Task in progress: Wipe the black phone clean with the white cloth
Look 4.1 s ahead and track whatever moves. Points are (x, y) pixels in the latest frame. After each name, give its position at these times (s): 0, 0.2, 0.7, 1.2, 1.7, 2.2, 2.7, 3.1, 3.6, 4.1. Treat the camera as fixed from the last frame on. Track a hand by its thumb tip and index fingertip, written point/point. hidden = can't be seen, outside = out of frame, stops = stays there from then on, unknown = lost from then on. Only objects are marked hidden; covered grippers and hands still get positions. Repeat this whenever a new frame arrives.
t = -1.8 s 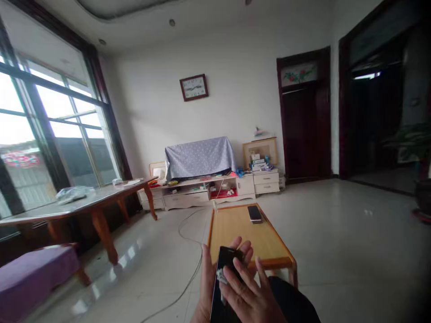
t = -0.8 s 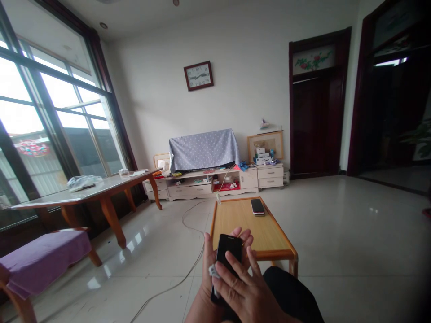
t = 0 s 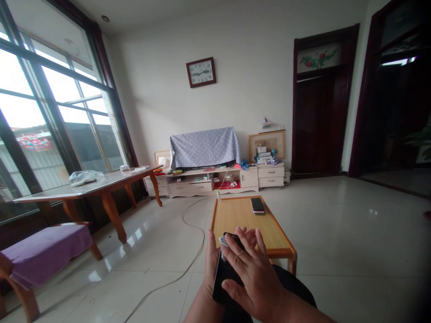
white cloth: (223, 242) (210, 291) (211, 284) (213, 268) (214, 263) (217, 254) (225, 247) (212, 266) (221, 293) (220, 274)
left hand: (214, 233)/(242, 229) (206, 231)/(234, 225) (206, 231)/(234, 227) (209, 230)/(241, 228) (214, 232)/(242, 230) (210, 233)/(243, 230) (209, 232)/(237, 229) (209, 233)/(237, 229) (204, 233)/(231, 226) (204, 232)/(233, 228)
right hand: (225, 289)/(222, 249) (222, 311)/(211, 300) (223, 309)/(212, 290) (221, 310)/(213, 278) (222, 303)/(213, 273) (224, 298)/(218, 264) (230, 291)/(224, 257) (218, 312)/(211, 278) (232, 311)/(222, 303) (226, 312)/(219, 285)

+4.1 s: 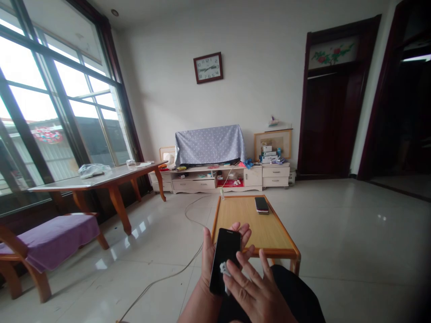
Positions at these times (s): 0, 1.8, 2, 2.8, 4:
black phone: (225, 262) (233, 263) (243, 253) (231, 252) (238, 256)
white cloth: (225, 269) hidden (261, 267) (253, 266) (224, 276)
left hand: (209, 228)/(239, 225) (222, 228)/(233, 229) (220, 225)/(235, 223) (211, 227)/(234, 217) (216, 227)/(246, 222)

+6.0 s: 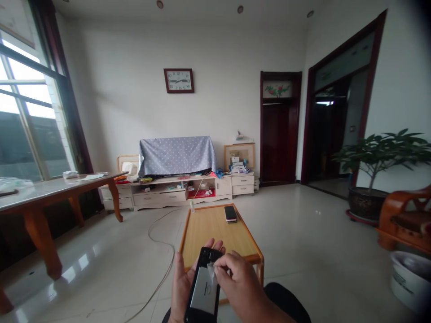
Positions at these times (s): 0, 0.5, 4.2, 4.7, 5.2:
black phone: (205, 286) (207, 281) (207, 273) stops
white cloth: (211, 272) (207, 291) hidden hidden (197, 288)
left hand: (183, 253)/(214, 242) (183, 251)/(214, 239) (180, 250)/(206, 237) (181, 249)/(210, 239) (179, 249)/(213, 239)
right hand: (220, 266)/(217, 270) (216, 293)/(208, 284) unknown

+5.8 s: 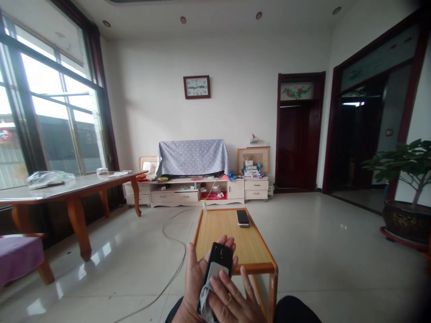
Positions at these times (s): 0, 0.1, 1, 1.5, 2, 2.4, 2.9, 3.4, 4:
black phone: (217, 276) (220, 278) (221, 284) (217, 285) (219, 289) (219, 291) (216, 288) (216, 287) (214, 284)
white cloth: (205, 301) (202, 294) (227, 260) (221, 263) (224, 275) (235, 269) (215, 267) (206, 273) (208, 280)
left hand: (194, 244)/(225, 238) (198, 245)/(230, 241) (208, 250)/(230, 243) (214, 256)/(226, 242) (206, 249)/(230, 244) (204, 250)/(229, 245) (199, 250)/(225, 243) (197, 250)/(226, 243) (194, 246)/(224, 239)
right hand: (217, 310)/(209, 294) (212, 310)/(205, 290) (236, 282)/(231, 256) (226, 288)/(224, 259) (238, 269)/(231, 265) (239, 259)/(234, 252) (216, 299)/(211, 275) (208, 313)/(207, 273) outside/(210, 282)

